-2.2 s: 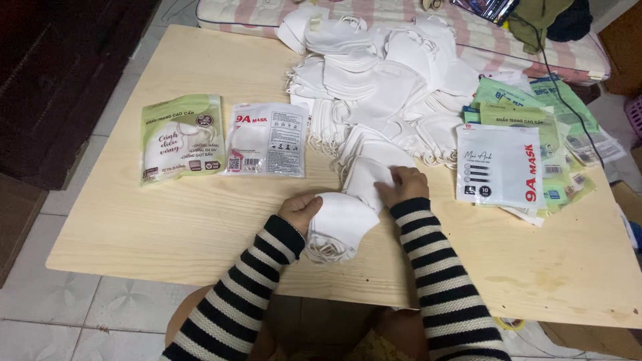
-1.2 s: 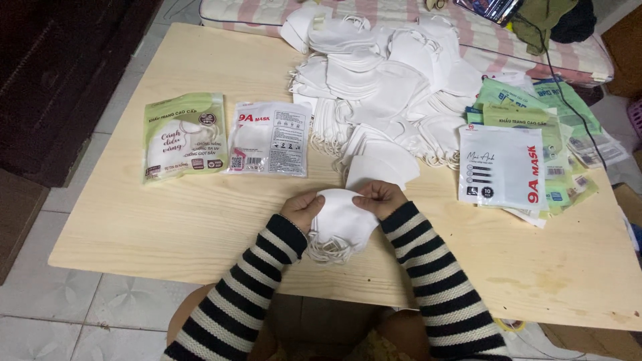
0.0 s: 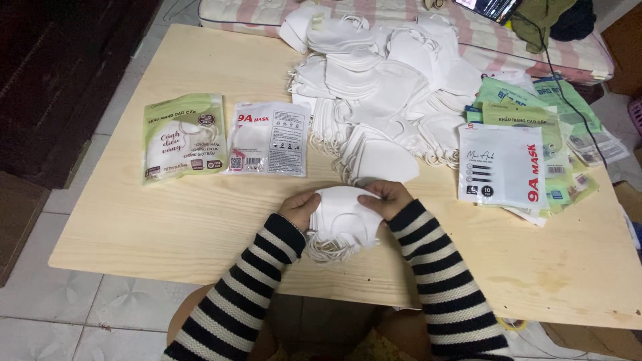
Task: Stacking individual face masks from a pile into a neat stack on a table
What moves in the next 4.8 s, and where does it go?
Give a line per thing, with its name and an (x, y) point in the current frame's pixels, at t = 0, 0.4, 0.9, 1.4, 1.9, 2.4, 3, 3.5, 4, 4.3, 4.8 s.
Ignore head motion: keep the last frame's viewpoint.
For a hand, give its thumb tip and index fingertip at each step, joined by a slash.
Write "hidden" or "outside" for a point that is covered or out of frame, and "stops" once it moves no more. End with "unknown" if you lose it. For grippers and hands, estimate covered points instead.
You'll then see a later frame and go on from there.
white face mask: (384, 163) (384, 163) (380, 165) (359, 202) (342, 213) (345, 217) hidden hidden hidden hidden hidden
white face mask: hidden hidden hidden (383, 160) (383, 160) (380, 164) (363, 200) (344, 212) (346, 222) stops
left hand: (322, 193)/(326, 191) (324, 196)/(328, 192) (324, 197)/(325, 194) (320, 194)/(322, 191) (320, 193)/(322, 191) (322, 197)/(325, 196) (320, 195)/(319, 194) (322, 198)/(324, 195) (327, 205)/(325, 200) (325, 211)/(321, 184) (324, 211)/(333, 203)
right hand: (357, 197)/(360, 196) (355, 191)/(360, 192) (396, 172)/(407, 163) (374, 184)/(377, 178) (356, 192)/(361, 191) (395, 170)/(411, 152) (374, 184)/(381, 177) (359, 196)/(365, 193) (391, 177)/(409, 160) (390, 177)/(406, 162) (399, 167)/(410, 162)

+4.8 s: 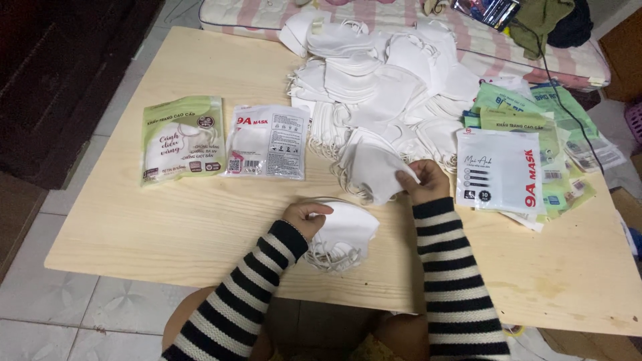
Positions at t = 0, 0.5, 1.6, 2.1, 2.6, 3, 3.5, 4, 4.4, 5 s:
stack of white face masks: (341, 234) (338, 233) (336, 234) (337, 236) (335, 241) (335, 241) (330, 229) (369, 175) stops
white face mask: (381, 170) (347, 209) (359, 209) (353, 211) (349, 208) (339, 206) (296, 174) (334, 212) (328, 212) hidden
white face mask: hidden hidden hidden hidden hidden hidden hidden (377, 168) (383, 172) (336, 215)
left hand: (324, 214)/(332, 207) (319, 184)/(326, 203) (324, 204)/(322, 203) (324, 199)/(325, 197) (315, 191)/(320, 185) (315, 186)/(317, 180) (264, 169)/(266, 166) (312, 193)/(315, 189) (313, 194)/(318, 189) (317, 192)/(321, 189)
right hand: (398, 171)/(409, 166) (369, 202)/(367, 185) (380, 193)/(381, 188) (372, 196)/(374, 191) (373, 190)/(375, 185) (362, 189)/(368, 188) (328, 227)/(336, 200) (381, 172)/(397, 149) (400, 163)/(403, 160) (341, 200)/(345, 200)

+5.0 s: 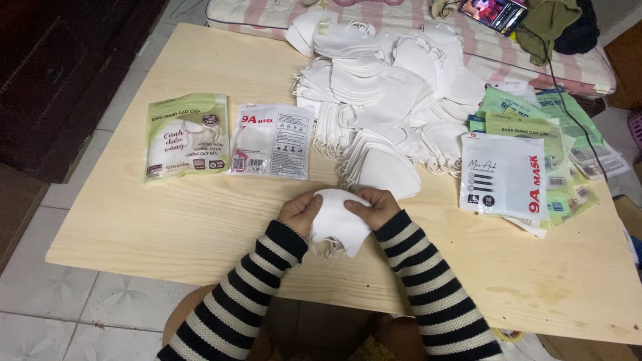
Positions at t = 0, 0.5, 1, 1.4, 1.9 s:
white face mask: (389, 172) (382, 174) (381, 171) (361, 202) (339, 217)
right hand: (345, 202)/(349, 202) (383, 186)/(406, 163) (391, 174)/(399, 173) (368, 196)/(378, 186) (341, 217)/(352, 211)

